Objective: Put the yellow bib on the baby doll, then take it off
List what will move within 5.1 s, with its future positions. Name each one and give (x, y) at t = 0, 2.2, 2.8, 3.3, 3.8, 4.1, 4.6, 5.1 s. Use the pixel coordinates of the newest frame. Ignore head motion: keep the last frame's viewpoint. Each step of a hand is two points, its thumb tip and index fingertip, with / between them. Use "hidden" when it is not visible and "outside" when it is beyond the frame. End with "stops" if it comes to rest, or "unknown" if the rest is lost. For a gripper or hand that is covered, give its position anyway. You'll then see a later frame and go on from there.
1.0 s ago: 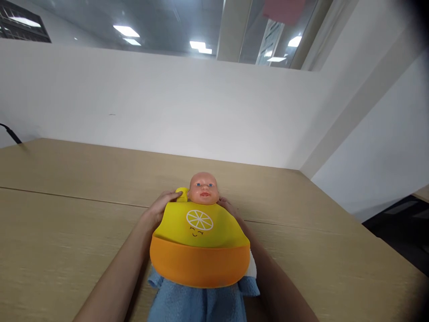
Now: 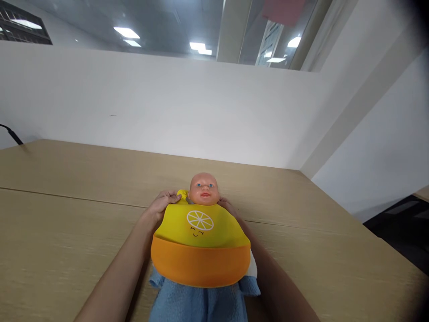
yellow bib with orange pocket: (200, 243) (200, 242) (202, 236) (205, 234) (204, 238) (206, 250) stops
baby doll in blue overalls: (200, 293) (200, 293) (200, 293) (200, 293) (200, 293) (200, 293) outside outside
left hand: (185, 198)/(183, 197) (182, 215)/(186, 206) (184, 211)/(185, 210) (182, 214)/(182, 213) (175, 236)/(172, 215) (157, 271)/(161, 250) outside outside
right hand: (213, 202)/(212, 202) (229, 221)/(226, 211) (228, 214)/(229, 216) (227, 211)/(229, 212) (237, 230)/(238, 219) (255, 273)/(250, 261) outside outside

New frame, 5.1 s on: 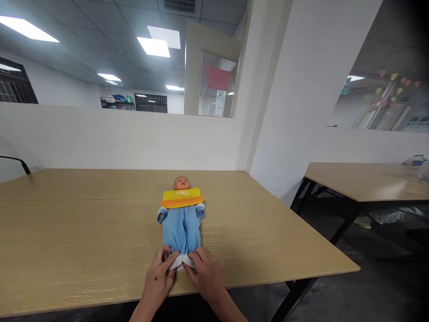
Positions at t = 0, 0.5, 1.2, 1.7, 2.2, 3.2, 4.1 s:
left hand: (172, 264)/(181, 253) (172, 264)/(180, 253) (180, 262)/(184, 253) (179, 266)/(182, 263) (175, 266)/(180, 254) (177, 263)/(182, 256) (167, 209)/(172, 201)
right hand: (187, 262)/(189, 260) (188, 259)/(189, 256) (195, 262)/(196, 245) (198, 267)/(195, 246) (198, 269)/(189, 254) (193, 267)/(186, 258) (198, 209)/(195, 201)

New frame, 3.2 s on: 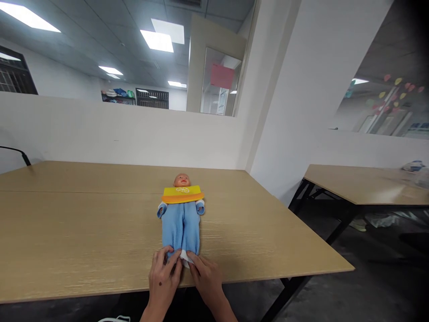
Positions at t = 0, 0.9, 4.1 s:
yellow bib with orange pocket: (182, 194) (183, 193) (185, 214)
left hand: (177, 257)/(182, 250) (168, 204)/(173, 197) (173, 186)/(177, 192)
right hand: (192, 261)/(185, 252) (199, 206)/(196, 197) (193, 188)/(188, 191)

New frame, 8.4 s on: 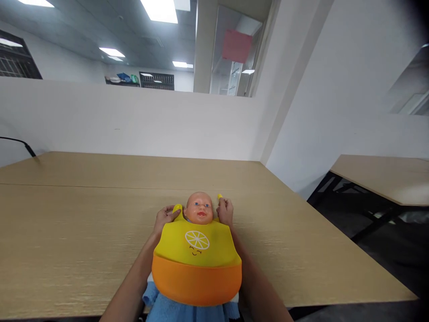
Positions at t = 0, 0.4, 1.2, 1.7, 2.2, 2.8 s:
yellow bib with orange pocket: (197, 257) (199, 254) (192, 254) (266, 224) (261, 224) (253, 234)
baby doll in blue overalls: (195, 306) (195, 306) (194, 289) (194, 283) (193, 279) (192, 273)
right hand: (221, 197)/(222, 204) (220, 194)/(220, 188) (199, 187)/(202, 185) (279, 152)/(287, 150) (274, 169)/(278, 168) (269, 204)/(269, 204)

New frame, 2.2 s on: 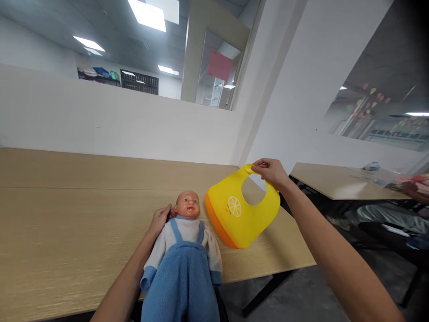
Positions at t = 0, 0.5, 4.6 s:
yellow bib with orange pocket: (240, 212) (233, 225) (234, 225)
baby doll in blue overalls: (184, 266) (183, 262) (183, 215)
left hand: (173, 204)/(175, 213) (171, 212)/(174, 218) (180, 242)/(181, 245)
right hand: (249, 169)/(252, 168) (245, 200)/(245, 200) (205, 182)/(202, 185)

